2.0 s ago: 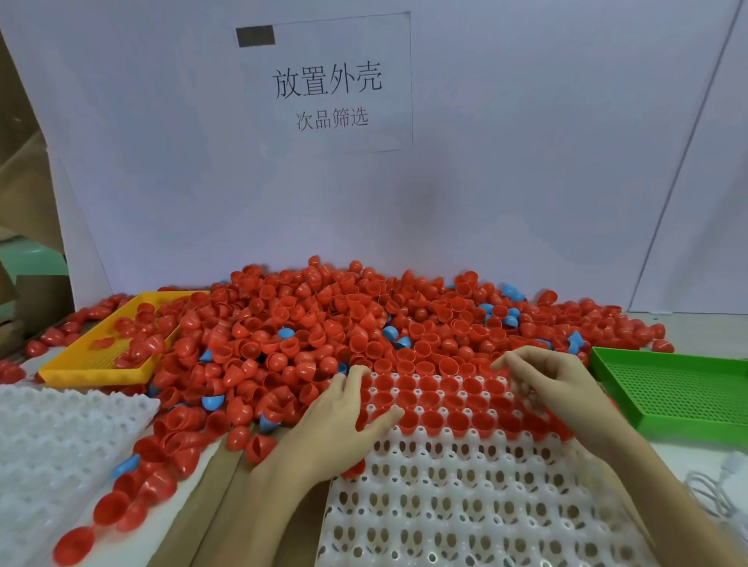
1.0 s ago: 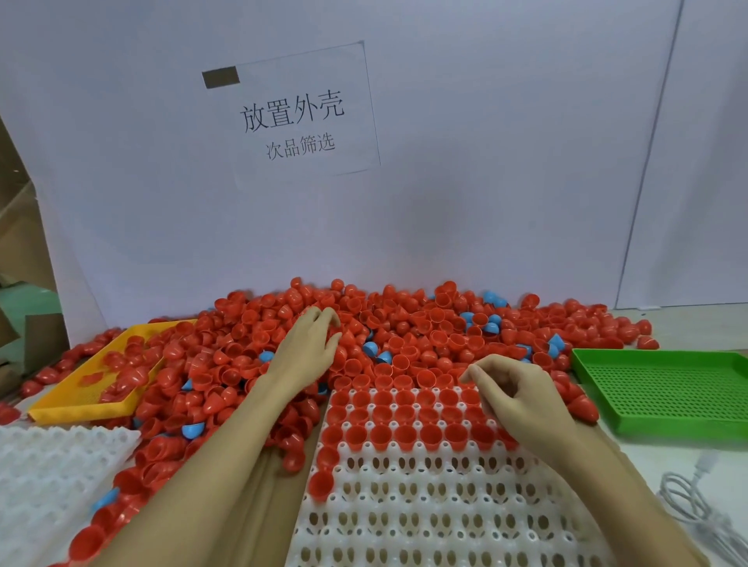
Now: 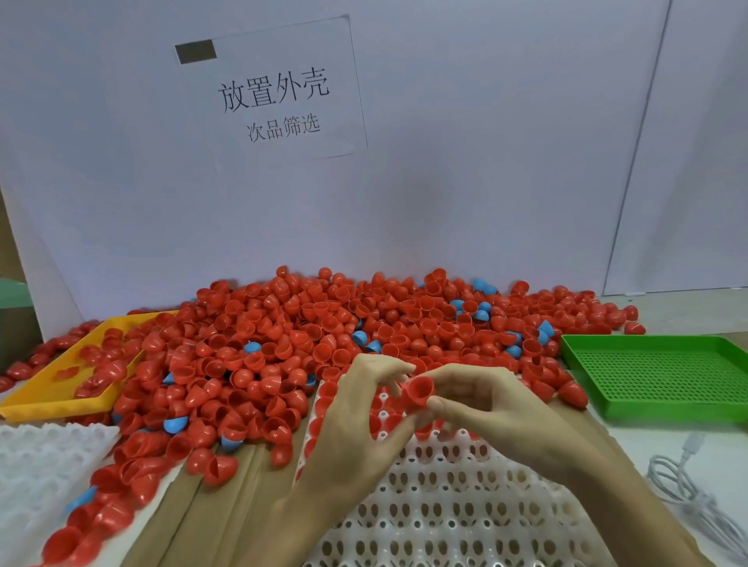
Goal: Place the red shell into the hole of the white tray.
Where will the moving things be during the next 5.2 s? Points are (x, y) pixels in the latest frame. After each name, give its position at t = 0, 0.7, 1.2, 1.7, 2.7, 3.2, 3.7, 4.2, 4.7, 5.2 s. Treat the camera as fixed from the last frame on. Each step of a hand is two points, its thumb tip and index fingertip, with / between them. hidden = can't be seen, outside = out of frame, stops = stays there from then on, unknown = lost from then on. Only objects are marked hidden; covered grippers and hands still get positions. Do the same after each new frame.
red plastic hinged shell: (411, 394) (407, 393) (402, 414) (379, 420) (329, 470) stops
red plastic hinged shell: hidden hidden hidden hidden hidden hidden (431, 330) (428, 314) (407, 432) (392, 392)
left hand: (429, 411)/(411, 366) (391, 385)/(396, 373) (411, 410)/(404, 390) (375, 376)/(373, 379) (331, 390)/(329, 396) (334, 392)/(327, 393) (325, 386)/(326, 393) (331, 382)/(331, 393) (416, 463)/(393, 389) (366, 373)/(378, 393)
right hand: (426, 402)/(408, 384) (428, 390)/(406, 371) (423, 393)/(408, 407) (400, 419)/(384, 394) (333, 457)/(335, 458) (334, 420)/(342, 429) (434, 337)/(416, 313) (414, 321)/(415, 303) (385, 404)/(397, 421) (404, 382)/(409, 431)

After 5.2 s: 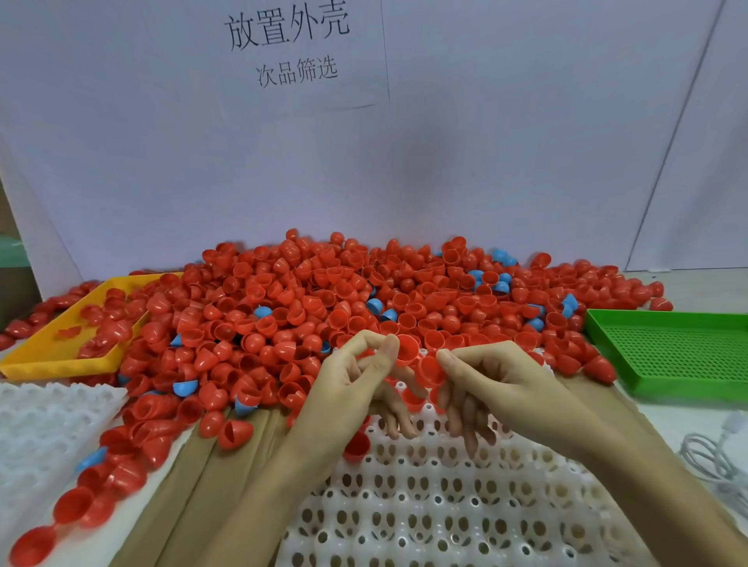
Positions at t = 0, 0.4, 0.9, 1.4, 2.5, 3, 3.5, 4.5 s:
red plastic hinged shell: (418, 361) (395, 380) (419, 349) (415, 363) (380, 440) stops
red plastic hinged shell: hidden hidden hidden hidden hidden hidden (434, 298) (438, 367)
left hand: (396, 340)/(405, 362) (391, 336)/(402, 401) (417, 374)/(422, 355) (405, 352)/(421, 378) (361, 366)/(375, 349) (357, 353)/(373, 350) (354, 352)/(368, 356) (421, 369)/(427, 362)
right hand: (438, 351)/(440, 402) (426, 388)/(412, 377) (433, 371)/(432, 371) (428, 383)/(423, 377) (391, 451)/(380, 445) (429, 312)/(419, 309) (437, 291)/(434, 291) (453, 340)/(429, 347)

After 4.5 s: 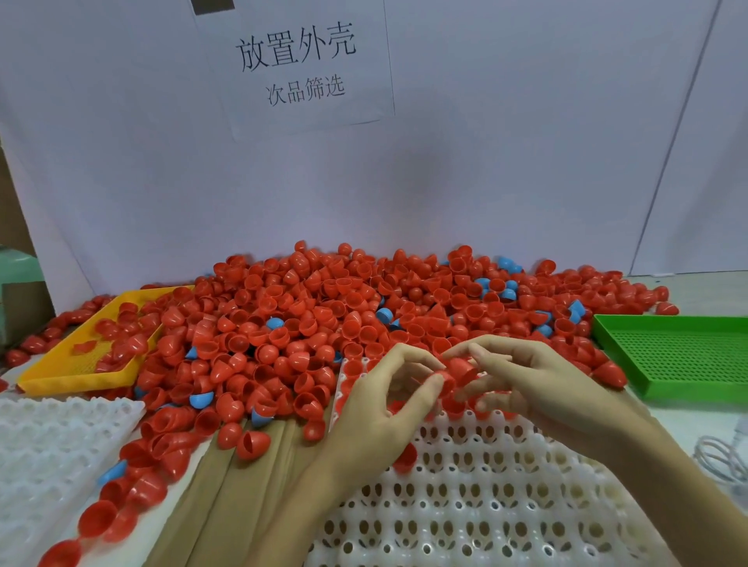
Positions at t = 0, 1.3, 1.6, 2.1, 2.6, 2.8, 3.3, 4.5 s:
red plastic hinged shell: (453, 375) (451, 384) (441, 388) (432, 445) stops
red plastic hinged shell: hidden hidden hidden hidden hidden (435, 316) (433, 310) (442, 360)
left hand: (438, 377)/(443, 370) (432, 374)/(443, 368) (410, 368)/(424, 352) (386, 374)/(395, 366) (430, 403)/(425, 376) (426, 395)/(423, 382) (413, 385)/(415, 381) (442, 376)/(418, 336)
right hand: (467, 348)/(444, 355) (457, 386)/(445, 376) (452, 392)/(445, 386) (433, 439)/(434, 435) (431, 325)/(431, 326) (431, 319)/(433, 305) (443, 310)/(439, 307) (455, 375)/(443, 335)

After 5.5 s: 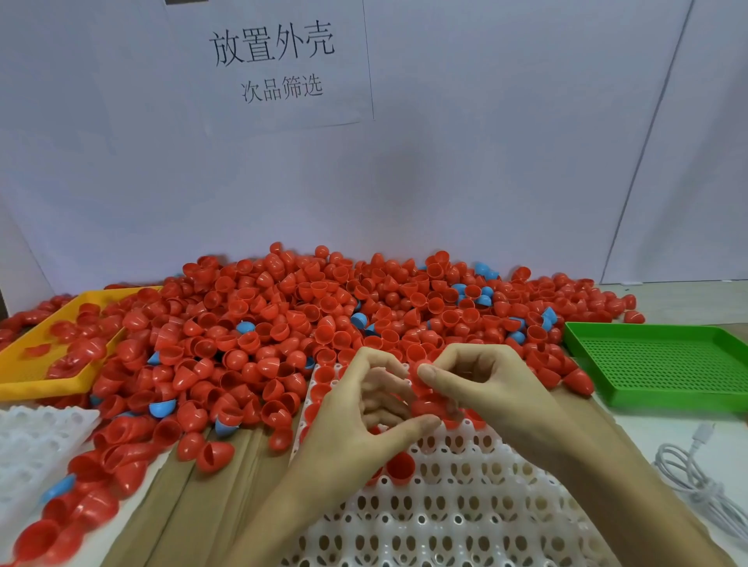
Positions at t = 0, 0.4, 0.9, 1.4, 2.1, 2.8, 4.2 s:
red plastic hinged shell: (424, 393) (413, 394) (431, 455) stops
red plastic hinged shell: hidden hidden hidden hidden hidden (373, 328) (420, 365)
left hand: (437, 421)/(408, 375) (404, 384)/(404, 387) (405, 415)/(414, 382) (401, 405)/(412, 385) (352, 327)/(382, 314) (381, 327)/(375, 323) (418, 381)/(401, 342)
right hand: (424, 368)/(424, 387) (422, 392)/(415, 390) (427, 453)/(429, 445) (438, 391)/(440, 405) (479, 327)/(466, 363) (472, 331)/(461, 368) (438, 375)/(431, 354)

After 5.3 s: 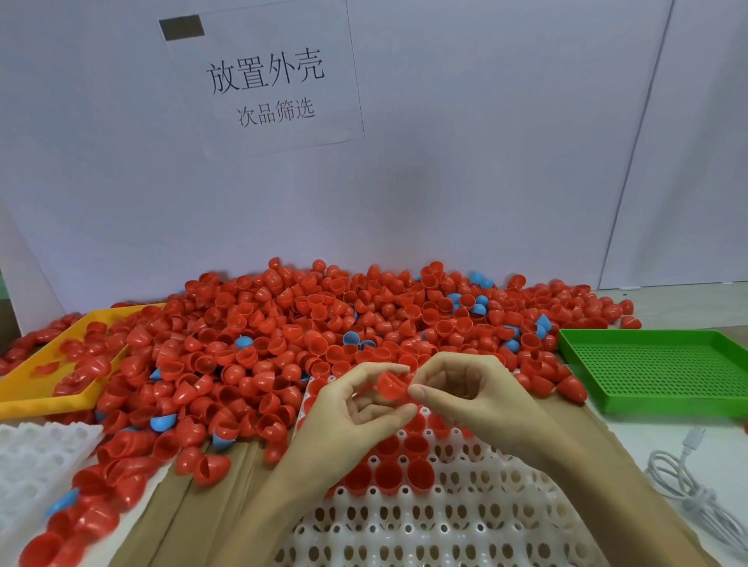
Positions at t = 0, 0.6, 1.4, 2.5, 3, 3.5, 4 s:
red plastic hinged shell: (397, 387) (414, 400) (450, 466) stops
red plastic hinged shell: hidden hidden hidden hidden hidden (284, 319) (357, 367)
left hand: (410, 408)/(408, 371) (402, 389)/(411, 390) (415, 431)/(410, 442) (233, 318)/(232, 327) (145, 312)/(133, 303) (288, 341)/(290, 318) (378, 373)/(374, 357)
right hand: (411, 388)/(412, 394) (419, 388)/(418, 383) (442, 454)/(443, 449) (436, 372)/(437, 404) (419, 384)/(421, 420) (421, 382)/(426, 417) (423, 377)/(415, 392)

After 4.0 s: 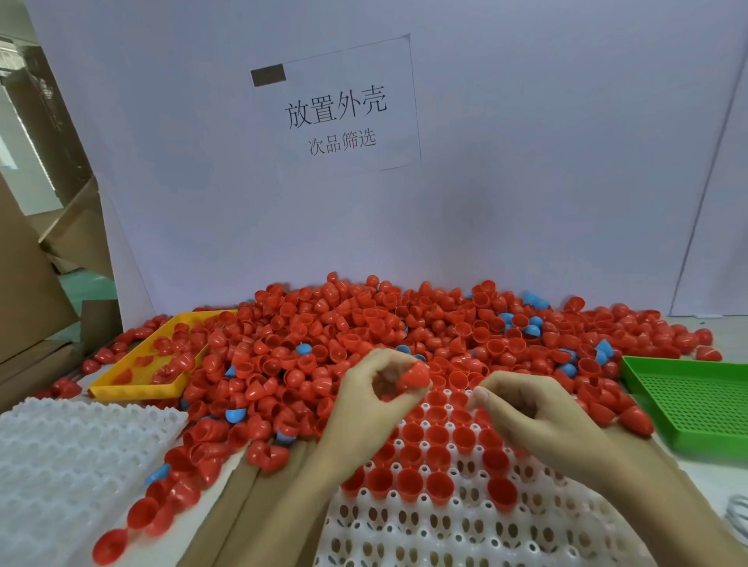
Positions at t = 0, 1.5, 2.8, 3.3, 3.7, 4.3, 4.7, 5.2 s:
red plastic hinged shell: (413, 378) (450, 398) (470, 473) stops
red plastic hinged shell: hidden hidden hidden hidden hidden hidden (375, 331) (448, 408)
left hand: (432, 385)/(428, 370) (446, 404)/(436, 373) (446, 420)/(443, 434) (471, 478)/(467, 466) (418, 398)/(426, 399) (380, 352)/(386, 345) (386, 329)/(387, 331) (432, 393)/(428, 397)
right hand: (476, 392)/(468, 406) (462, 404)/(461, 421) (469, 473)/(474, 467) (469, 450)/(470, 455) (481, 401)/(481, 425) (496, 375)/(491, 406) (500, 373)/(492, 401) (453, 431)/(446, 383)

